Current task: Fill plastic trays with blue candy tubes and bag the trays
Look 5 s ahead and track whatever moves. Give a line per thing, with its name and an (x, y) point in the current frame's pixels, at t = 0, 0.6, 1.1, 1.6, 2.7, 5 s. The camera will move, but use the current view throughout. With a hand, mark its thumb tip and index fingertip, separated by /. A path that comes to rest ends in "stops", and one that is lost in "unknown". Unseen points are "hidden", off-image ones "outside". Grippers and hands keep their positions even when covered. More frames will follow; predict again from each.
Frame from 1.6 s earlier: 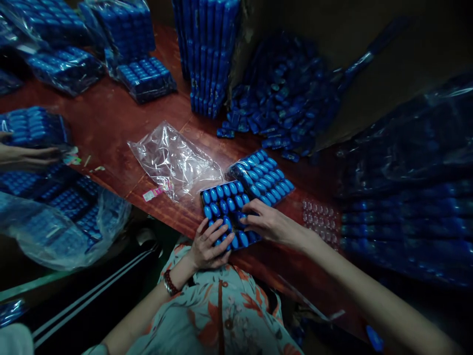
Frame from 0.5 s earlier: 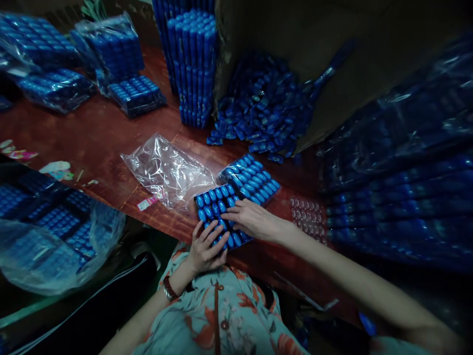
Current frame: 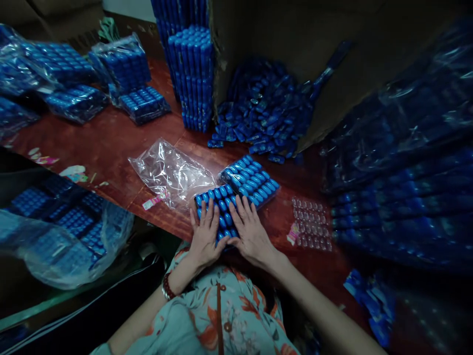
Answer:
tray of blue candy tubes: (221, 215) (218, 221) (220, 220) (221, 220) (218, 221) (210, 221)
left hand: (227, 235)/(219, 208) (187, 219)/(174, 199) (197, 224)/(188, 204) (199, 228)/(200, 211) (209, 221)/(192, 199) (170, 192)/(176, 196)
right hand: (227, 235)/(230, 202) (219, 215)/(220, 185) (216, 213)/(201, 206) (217, 215)/(209, 220) (230, 214)/(227, 191) (225, 207)/(221, 196)

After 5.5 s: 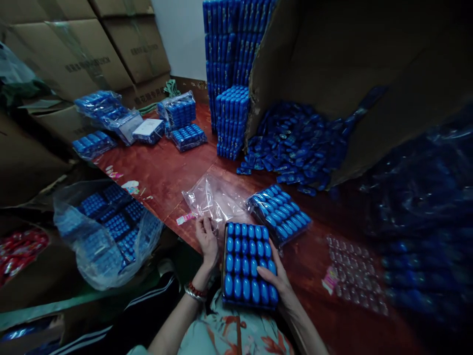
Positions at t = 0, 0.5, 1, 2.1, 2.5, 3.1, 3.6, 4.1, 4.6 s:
tray of blue candy tubes: (249, 265) (260, 283) (255, 270) (249, 279) (239, 281) (232, 278) (231, 277) (230, 271) (229, 272)
clear plastic bag: (217, 199) (219, 202) (221, 206) (240, 214) (232, 218) (224, 231) (227, 243) (228, 260) (228, 263)
left hand: (206, 217)/(210, 220) (225, 220)/(227, 220) (232, 223)/(228, 231) (213, 265)/(208, 245) (212, 251)/(214, 242) (209, 267)/(212, 267) (204, 272)/(209, 271) (202, 307)/(203, 292) (207, 330)/(213, 325)
right hand: (262, 264)/(269, 237) (281, 285)/(280, 243) (271, 277)/(277, 233) (263, 287)/(273, 248) (251, 288)/(264, 250) (253, 268)/(251, 259) (268, 293)/(255, 291) (270, 326)/(254, 332) (255, 333)/(251, 340)

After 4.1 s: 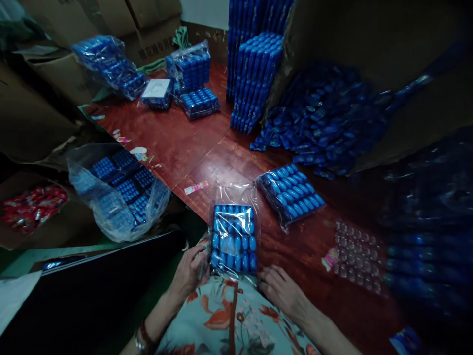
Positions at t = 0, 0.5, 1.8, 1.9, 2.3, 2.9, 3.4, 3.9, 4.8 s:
tray of blue candy tubes: (234, 241) (234, 241) (230, 186) stops
clear plastic bag: (234, 231) (234, 233) (227, 190) (226, 190) (226, 190) (228, 194) (231, 194) (232, 193) (231, 197)
left hand: (207, 266)/(208, 255) (211, 284)/(216, 281) (213, 206)/(215, 209) (214, 207)/(216, 209) (217, 211)/(221, 215) (220, 223)/(223, 209) (219, 226)/(228, 218) (218, 208)/(220, 208) (222, 233)/(221, 236)
right hand: (268, 288)/(253, 290) (254, 292)/(249, 296) (216, 211)/(213, 206) (217, 208)/(215, 205) (220, 209)/(218, 210) (247, 233)/(239, 213) (271, 218)/(265, 216) (266, 221)/(270, 197) (251, 226)/(252, 235)

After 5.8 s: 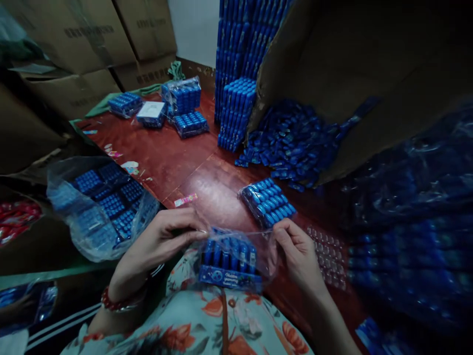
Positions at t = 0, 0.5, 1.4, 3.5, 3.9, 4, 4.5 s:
tray of blue candy tubes: (230, 262) (231, 213) (230, 212) (223, 254) (216, 254) (217, 251) (208, 236)
clear plastic bag: hidden (230, 180) (232, 193) (221, 252) (215, 254) (216, 251) (209, 234)
left hand: (209, 231)/(206, 242) (221, 169)/(217, 174) unknown
right hand: (275, 226)/(275, 239) (266, 170)/(267, 178) (265, 189)/(262, 194) (243, 281)/(240, 276) (242, 293)/(235, 298) (241, 287)/(232, 296) (255, 226)/(251, 224)

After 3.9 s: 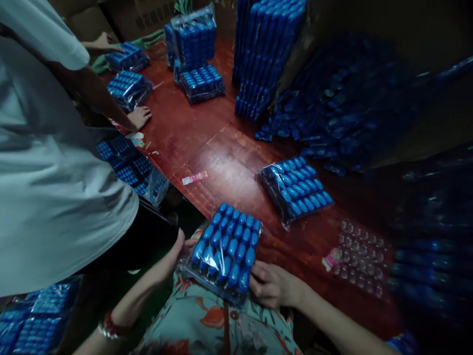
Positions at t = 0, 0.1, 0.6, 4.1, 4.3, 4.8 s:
tray of blue candy tubes: (225, 250) (226, 247) (218, 227) (174, 143) stops
clear plastic bag: (224, 252) (225, 249) (220, 228) (175, 145) stops
bagged tray of blue candy tubes: (296, 190) (296, 190) (296, 190) (261, 192) (260, 196) (275, 188)
left hand: (185, 229)/(209, 244) (199, 226)/(213, 233) (201, 226)/(211, 203) (254, 207)/(262, 211) (259, 215)/(267, 219) (255, 205)/(270, 203)
right hand: (254, 289)/(245, 290) (253, 282)/(242, 288) (277, 215)/(273, 214) (312, 221)/(324, 216) (338, 186)/(355, 165) (300, 168)/(305, 148)

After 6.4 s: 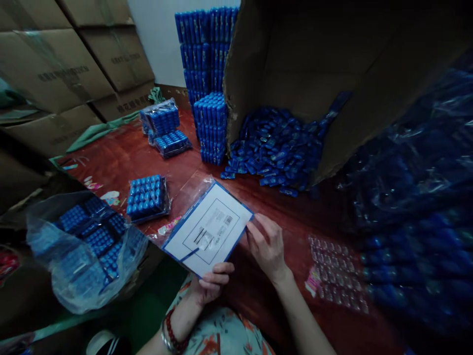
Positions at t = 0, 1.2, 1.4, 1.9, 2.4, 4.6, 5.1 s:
bagged tray of blue candy tubes: (208, 230) (197, 233) (195, 233) (175, 233) hidden (181, 253) hidden
left hand: (221, 265)/(211, 269) (211, 262)/(202, 266) (210, 263)/(200, 267) (197, 264)/(185, 269) unknown
right hand: (253, 234)/(247, 225) (242, 222)/(242, 211) (243, 216)/(237, 216) (221, 223)/(224, 216) (241, 212)/(239, 218) (213, 239)/(215, 251) (235, 244)/(235, 255)

